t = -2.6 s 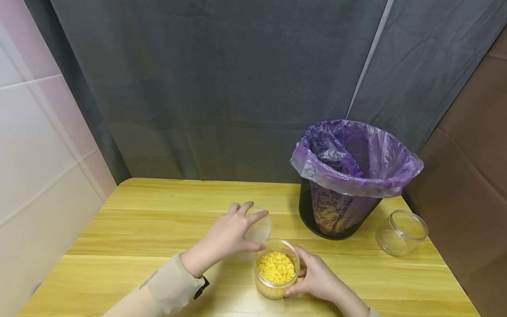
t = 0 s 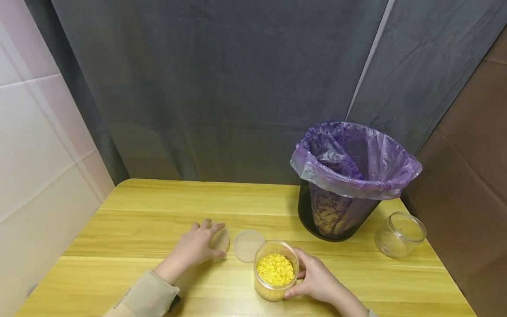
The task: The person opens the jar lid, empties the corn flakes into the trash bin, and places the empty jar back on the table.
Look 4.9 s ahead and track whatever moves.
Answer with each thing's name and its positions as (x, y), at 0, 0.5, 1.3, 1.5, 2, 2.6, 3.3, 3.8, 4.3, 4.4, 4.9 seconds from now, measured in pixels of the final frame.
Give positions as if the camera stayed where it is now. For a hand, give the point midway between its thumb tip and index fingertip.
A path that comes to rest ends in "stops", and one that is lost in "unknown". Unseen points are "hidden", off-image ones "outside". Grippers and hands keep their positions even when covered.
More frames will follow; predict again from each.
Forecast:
clear plastic corn flakes jar: (276, 271) (276, 271) (276, 271) (275, 270) (276, 271) (284, 266) (306, 246) (327, 235) (358, 221) (366, 217) (389, 205)
left hand: (215, 238) (213, 243) (213, 244) (214, 244) (215, 240) (226, 222) (239, 192) (256, 172) (279, 157) (281, 156) (304, 157)
right hand: (272, 269) (272, 269) (272, 268) (272, 267) (270, 266) (279, 260) (300, 243) (321, 233) (353, 221) (360, 218) (384, 206)

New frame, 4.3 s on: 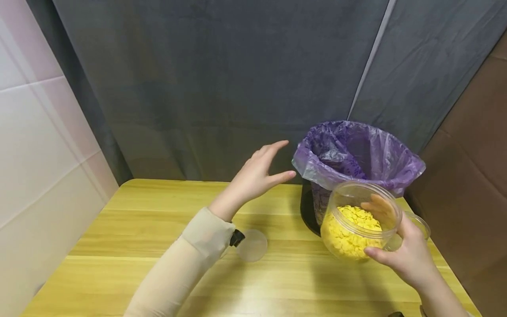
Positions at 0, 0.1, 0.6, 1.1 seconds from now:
clear plastic corn flakes jar: (360, 221) (368, 217) (391, 205) (404, 198)
left hand: (280, 156) (283, 156) (305, 157) (316, 163)
right hand: (355, 221) (362, 218) (386, 205) (396, 198)

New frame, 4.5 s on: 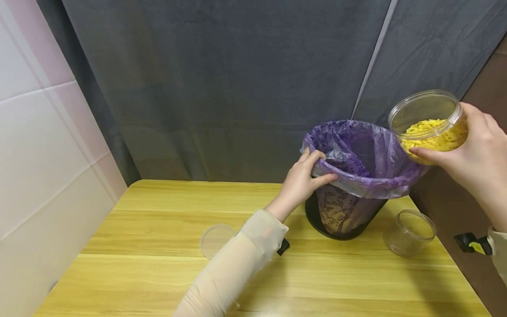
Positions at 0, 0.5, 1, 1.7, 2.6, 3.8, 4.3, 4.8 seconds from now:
clear plastic corn flakes jar: (429, 128) (427, 120) (425, 117) (421, 117) stops
right hand: (423, 129) (424, 124) (423, 120) (414, 118) (414, 124) stops

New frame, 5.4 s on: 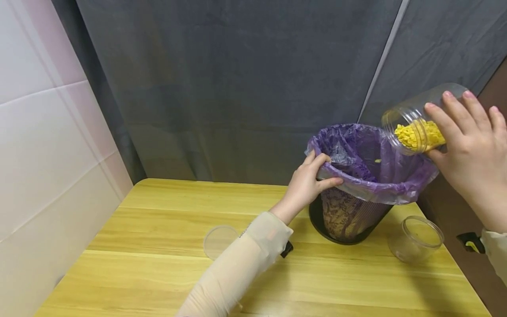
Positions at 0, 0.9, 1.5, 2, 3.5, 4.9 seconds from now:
clear plastic corn flakes jar: (425, 119) (424, 118) (422, 118) (422, 120) (415, 129) (408, 136)
right hand: (417, 131) (415, 132) (414, 132) (409, 134) (401, 138) (393, 145)

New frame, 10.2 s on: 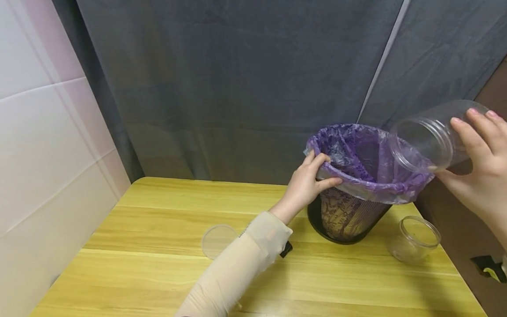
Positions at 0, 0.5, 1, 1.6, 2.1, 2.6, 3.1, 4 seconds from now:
clear plastic corn flakes jar: (438, 137) (455, 147) (462, 162) (462, 191) (463, 220) (459, 242) (443, 257) (420, 272)
right hand: (432, 142) (455, 154) (453, 168) (456, 196) (465, 224) (464, 251) (431, 264) (418, 271)

